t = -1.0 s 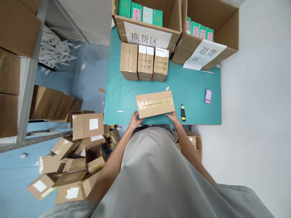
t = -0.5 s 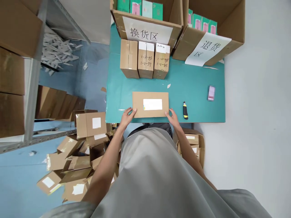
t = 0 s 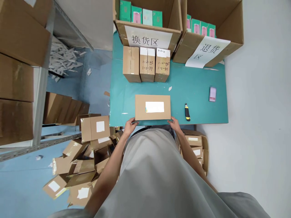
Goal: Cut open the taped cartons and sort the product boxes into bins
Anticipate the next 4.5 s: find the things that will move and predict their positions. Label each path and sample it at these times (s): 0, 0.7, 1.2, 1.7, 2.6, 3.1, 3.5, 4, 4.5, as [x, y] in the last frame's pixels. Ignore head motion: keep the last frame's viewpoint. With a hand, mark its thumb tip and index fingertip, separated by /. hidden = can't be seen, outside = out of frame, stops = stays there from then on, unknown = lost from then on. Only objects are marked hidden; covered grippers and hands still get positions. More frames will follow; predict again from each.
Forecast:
taped brown carton with white label: [153, 107] [153, 111] [163, 108] [168, 108] [138, 106] [139, 105] [154, 105] [152, 101] [152, 104]
left hand: [139, 121]/[138, 119] [137, 113]/[137, 113] [161, 110]/[159, 110] [175, 110]/[173, 112] unknown
right hand: [165, 117]/[165, 116] [170, 110]/[169, 111] [182, 108]/[180, 110] [186, 111]/[182, 113] [125, 109]/[126, 110] [130, 108]/[131, 108] [168, 102]/[169, 104] [169, 112]/[169, 114] [167, 117]/[167, 119]

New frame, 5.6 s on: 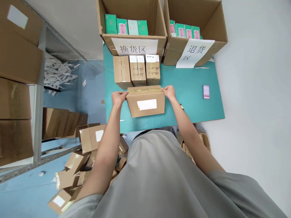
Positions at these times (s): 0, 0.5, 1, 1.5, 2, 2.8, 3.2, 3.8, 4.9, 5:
taped brown carton with white label: [146, 101] [148, 113] [149, 111] [147, 113] [147, 113] [149, 110] [151, 111] [149, 110] [147, 112] [144, 113]
yellow and black utility knife: [182, 108] [182, 108] [180, 110] [181, 105] [176, 86] [135, 112] [132, 114] [137, 111] [183, 105] [182, 101]
left hand: [129, 92]/[127, 95] [132, 116]/[130, 116] [133, 114]/[130, 108] [125, 82]/[118, 77] [135, 81]/[128, 76] [134, 117]/[133, 111] [136, 118]/[134, 111] [134, 117]/[133, 111] [136, 107]/[131, 110] [130, 108]/[126, 111]
right hand: [162, 89]/[163, 92] [171, 111]/[172, 113] [180, 115]/[182, 111] [180, 110]/[183, 107] [175, 90]/[175, 87] [141, 115]/[140, 111] [141, 114]/[138, 110] [147, 110]/[146, 110] [181, 108]/[178, 107] [177, 107]/[179, 109]

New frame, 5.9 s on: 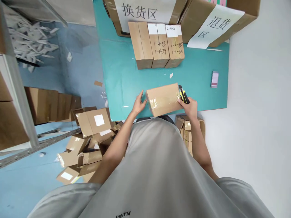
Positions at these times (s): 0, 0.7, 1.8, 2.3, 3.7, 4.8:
yellow and black utility knife: [184, 95] [156, 110] [154, 118] [157, 121] [178, 104] [182, 106]
right hand: [177, 98]/[181, 102] [157, 115]/[158, 106] [158, 127]/[157, 115] [158, 127]/[158, 117] [176, 108]/[181, 100] [182, 110]/[183, 101]

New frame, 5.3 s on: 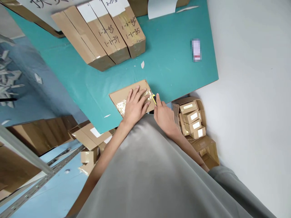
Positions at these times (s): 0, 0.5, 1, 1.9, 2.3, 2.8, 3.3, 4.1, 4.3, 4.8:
taped brown carton with white label: [133, 99] [132, 100] [133, 99] [130, 102] [123, 106] [140, 96] stops
yellow and black utility knife: [155, 99] [153, 98] [160, 111] [162, 87] [149, 93] [162, 85] [137, 102] [122, 108] [122, 106] [183, 75]
left hand: [150, 103]/[151, 96] [149, 103]/[150, 97] [149, 102]/[149, 97] [127, 106]/[114, 96] [102, 115]/[94, 110] [123, 102]/[123, 99] [127, 111]/[123, 102] [128, 111]/[124, 101] [128, 111]/[124, 102] [126, 111]/[122, 103]
right hand: [157, 107]/[157, 92] [156, 109]/[155, 93] [162, 120]/[161, 108] [161, 91]/[160, 94] [144, 91]/[148, 95] [160, 88]/[163, 92] [143, 103]/[139, 96] [133, 102]/[128, 101] [130, 103]/[128, 103] [180, 77]/[178, 80]

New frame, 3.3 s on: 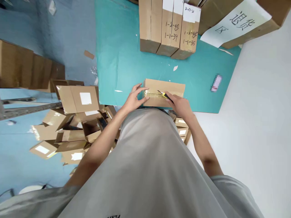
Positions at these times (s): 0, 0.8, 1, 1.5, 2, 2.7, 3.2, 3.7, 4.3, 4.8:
yellow and black utility knife: [167, 97] [152, 94] [153, 93] [207, 97] [186, 94] hidden hidden [183, 104] stops
left hand: [149, 99]/[147, 89] [147, 99]/[148, 89] [146, 99]/[147, 89] [145, 98]/[144, 89] [146, 98]/[144, 89] [146, 96]/[142, 91] [146, 96]/[147, 90] [147, 99]/[151, 97] [146, 106]/[153, 103] [144, 107]/[151, 106]
right hand: [167, 100]/[165, 92] [161, 95]/[154, 91] [158, 94]/[153, 92] [202, 97]/[198, 98] [185, 95]/[185, 92] [174, 98]/[179, 89] [172, 95]/[179, 85] [171, 97]/[179, 86] [179, 93]/[177, 87] [180, 95]/[178, 85]

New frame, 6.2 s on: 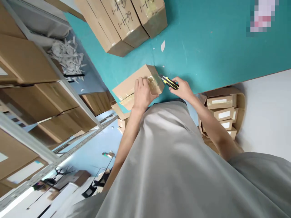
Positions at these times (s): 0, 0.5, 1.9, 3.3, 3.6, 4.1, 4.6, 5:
taped brown carton with white label: [138, 88] [141, 87] [161, 79] [164, 78] [163, 75] [159, 79] [159, 76] [159, 76]
yellow and black utility knife: [170, 82] [168, 81] [149, 106] [145, 106] [141, 99] [169, 101] [190, 73] [188, 71]
left hand: [160, 95]/[151, 81] [162, 94]/[152, 81] [146, 81]/[143, 70] [151, 80]/[147, 71] [143, 75]/[144, 68] [148, 82]/[144, 67] [179, 80]/[184, 66] [178, 78]/[183, 69]
right hand: [170, 88]/[169, 82] [168, 85]/[167, 80] [157, 108]/[156, 95] [152, 116]/[151, 99] [150, 111]/[148, 94] [175, 113]/[172, 93] [191, 86]/[192, 68] [193, 86]/[191, 63]

